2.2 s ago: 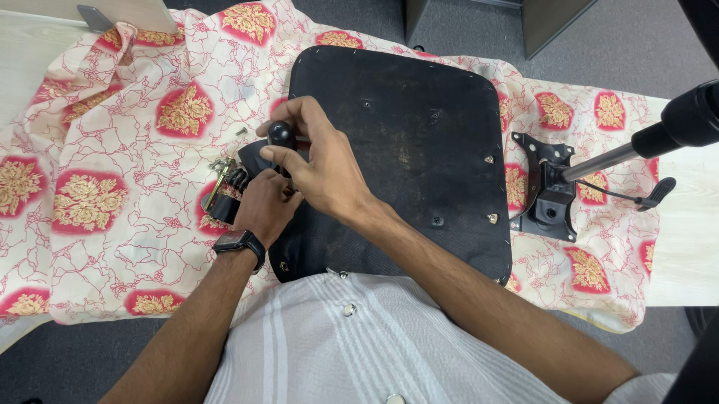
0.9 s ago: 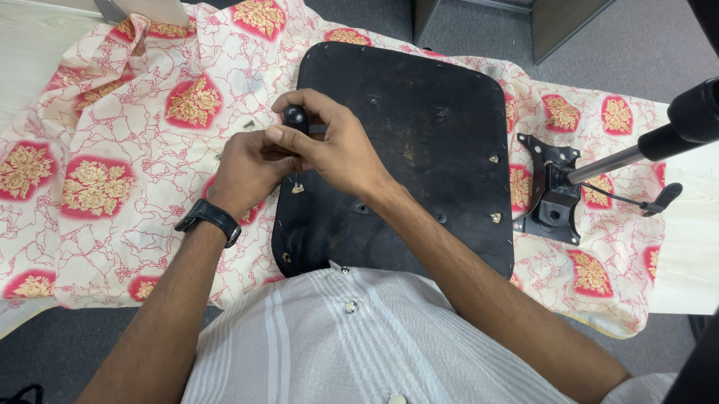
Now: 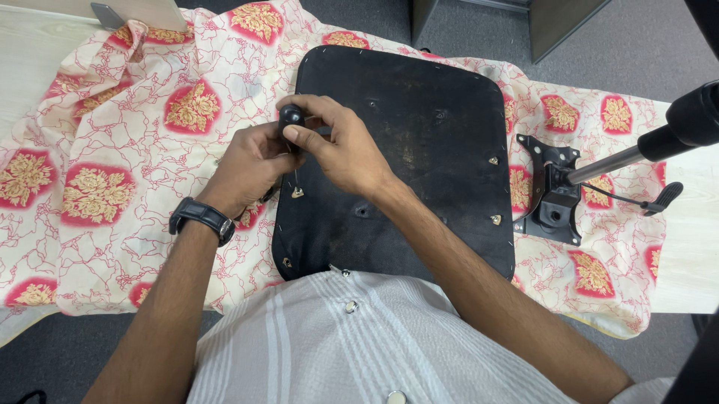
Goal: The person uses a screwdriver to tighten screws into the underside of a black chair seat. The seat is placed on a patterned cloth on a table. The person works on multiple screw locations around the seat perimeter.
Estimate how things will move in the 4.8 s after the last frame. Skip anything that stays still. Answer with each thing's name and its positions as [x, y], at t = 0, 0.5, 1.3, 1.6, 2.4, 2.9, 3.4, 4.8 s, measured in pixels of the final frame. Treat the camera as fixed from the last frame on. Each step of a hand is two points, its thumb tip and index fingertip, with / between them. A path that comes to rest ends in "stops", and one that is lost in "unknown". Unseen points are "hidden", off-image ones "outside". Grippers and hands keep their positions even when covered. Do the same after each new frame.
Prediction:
black-handled screwdriver: [292, 128] [297, 128] [300, 127] [300, 128] [294, 131] [290, 132] [292, 129] [281, 140]
left hand: [303, 159]/[311, 135] [310, 156]/[316, 126] [304, 151]/[300, 133] [306, 156]/[289, 119] [305, 156]/[294, 115] [307, 169]/[281, 124] [302, 162]/[292, 125] [292, 193]/[285, 188]
right hand: [287, 131]/[282, 105] [283, 134]/[283, 112] [285, 138]/[283, 122] [284, 138]/[281, 114] [278, 143]/[280, 124] [271, 141]/[275, 120] [274, 139]/[276, 119] [271, 146]/[261, 124]

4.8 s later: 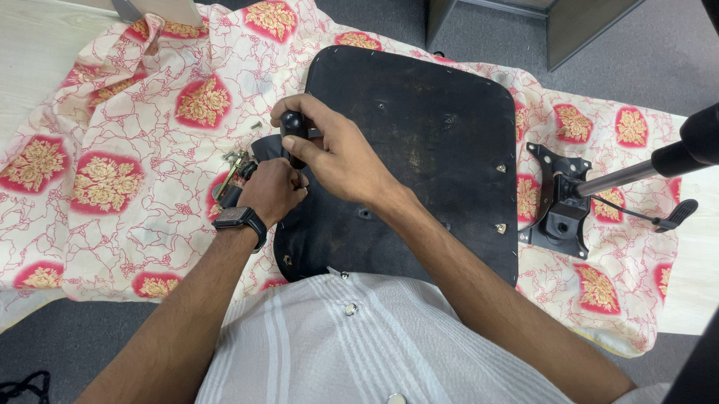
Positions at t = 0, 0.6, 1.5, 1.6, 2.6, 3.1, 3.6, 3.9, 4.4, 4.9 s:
left hand: [303, 193]/[296, 188] [305, 188]/[298, 185] [305, 189]/[295, 188] [306, 192]/[293, 188] [306, 188]/[293, 190] [308, 189]/[293, 189] [309, 187]/[290, 186] [308, 187]/[294, 189] [308, 188]/[298, 188] [307, 175]/[307, 175]
right hand: [285, 145]/[277, 123] [293, 128]/[288, 107] [269, 144]/[277, 116] [275, 134]/[274, 112] [270, 143]/[264, 112] [272, 141]/[271, 109] [276, 132]/[269, 108] [269, 147]/[268, 120] [274, 141]/[276, 115] [290, 132]/[270, 105]

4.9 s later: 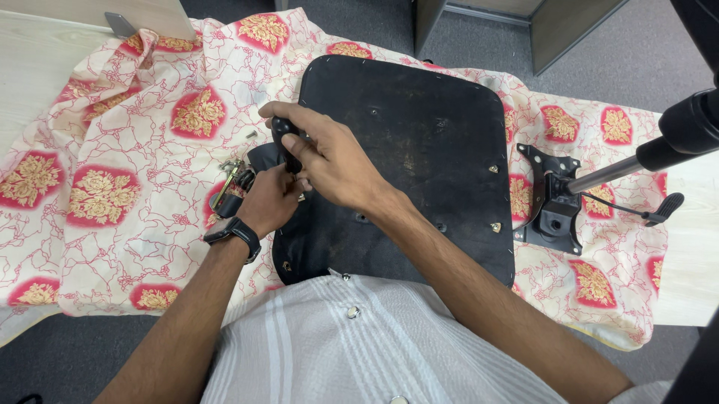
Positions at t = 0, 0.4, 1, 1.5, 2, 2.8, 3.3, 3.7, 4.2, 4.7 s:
black-handled screwdriver: [286, 144] [309, 154] [300, 147] stops
left hand: [303, 182]/[303, 182] [319, 189]/[308, 189] [301, 173]/[313, 149] [307, 172]/[308, 122] [311, 170]/[305, 139] [309, 175]/[300, 137] [304, 178]/[298, 156] [299, 175]/[300, 166] [305, 180]/[289, 158] [302, 179]/[287, 162]
right hand: [287, 140]/[267, 114] [279, 148]/[277, 117] [286, 156]/[281, 105] [286, 151]/[279, 125] [289, 143]/[284, 120] [287, 155]/[279, 124] [282, 159]/[277, 137] [282, 153]/[275, 126] [280, 162]/[279, 138] [280, 162]/[286, 143]

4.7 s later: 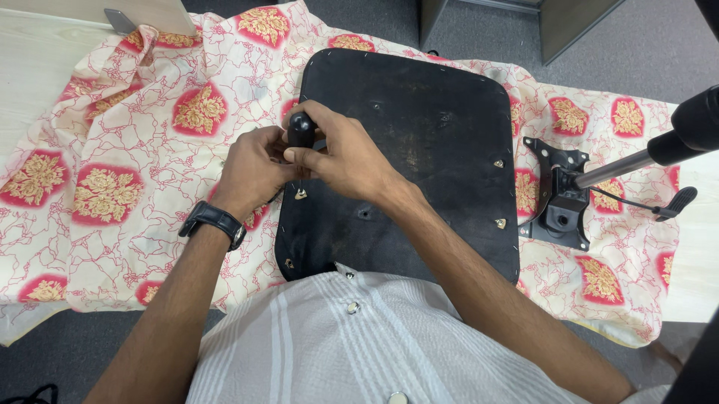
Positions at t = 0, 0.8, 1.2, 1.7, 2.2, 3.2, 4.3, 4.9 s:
left hand: [308, 172]/[293, 154] [308, 165]/[310, 152] [307, 168]/[289, 156] [309, 174]/[299, 151] [307, 173]/[305, 156] [309, 175]/[299, 156] [308, 174]/[301, 166] [308, 169]/[304, 163]
right hand: [286, 155]/[291, 135] [289, 151]/[296, 134] [284, 147]/[293, 132] [280, 152]/[292, 140] [281, 150]/[294, 137] [273, 146]/[282, 131] [281, 143]/[272, 116] [280, 137]/[275, 109]

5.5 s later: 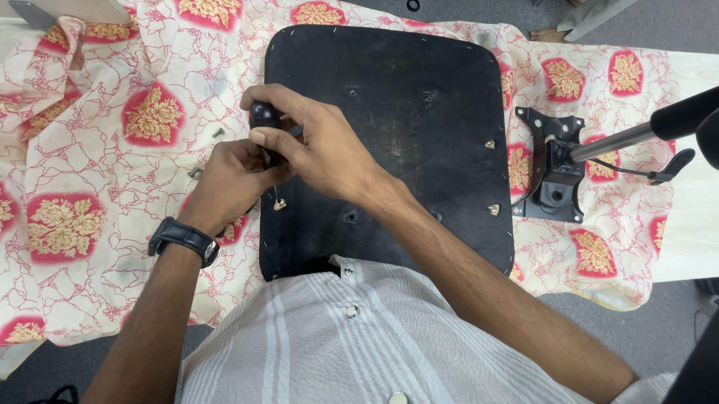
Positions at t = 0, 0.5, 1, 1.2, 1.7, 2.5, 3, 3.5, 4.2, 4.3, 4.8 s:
black-handled screwdriver: [267, 132] [268, 143] [268, 142] [270, 139] [280, 130] [287, 133] [283, 138] [275, 143] [271, 147] stops
left hand: [291, 169]/[286, 166] [290, 210]/[286, 193] [288, 207]/[283, 202] [292, 204]/[279, 204] [293, 197]/[282, 200] [295, 192]/[282, 193] [290, 186]/[285, 183] [287, 187]/[280, 183] [286, 187]/[280, 185] stops
right hand: [254, 137]/[246, 102] [252, 139]/[240, 103] [252, 137]/[243, 102] [256, 137]/[250, 104] [270, 124]/[268, 92] [275, 129]/[273, 96] [271, 137]/[269, 103] [259, 135]/[255, 105] [249, 153]/[247, 127] [245, 150]/[244, 111] [244, 146]/[237, 112]

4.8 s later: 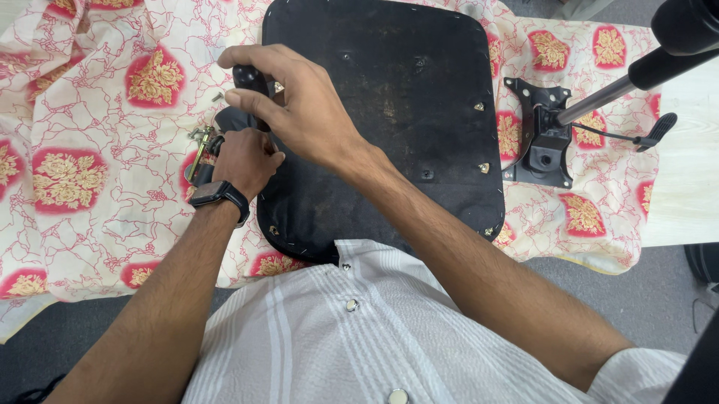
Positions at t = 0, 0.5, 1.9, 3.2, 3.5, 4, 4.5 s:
left hand: [283, 155]/[272, 158] [282, 158]/[269, 160] [283, 154]/[269, 147] [280, 153]/[275, 150] [280, 155]/[275, 152] [279, 150]/[267, 146] [286, 153]/[272, 139]
right hand: [231, 99]/[223, 63] [244, 96]/[233, 66] [227, 106]/[227, 71] [225, 120]/[233, 85] [236, 104]/[235, 72] [229, 108]/[238, 78] [230, 119]/[244, 81]

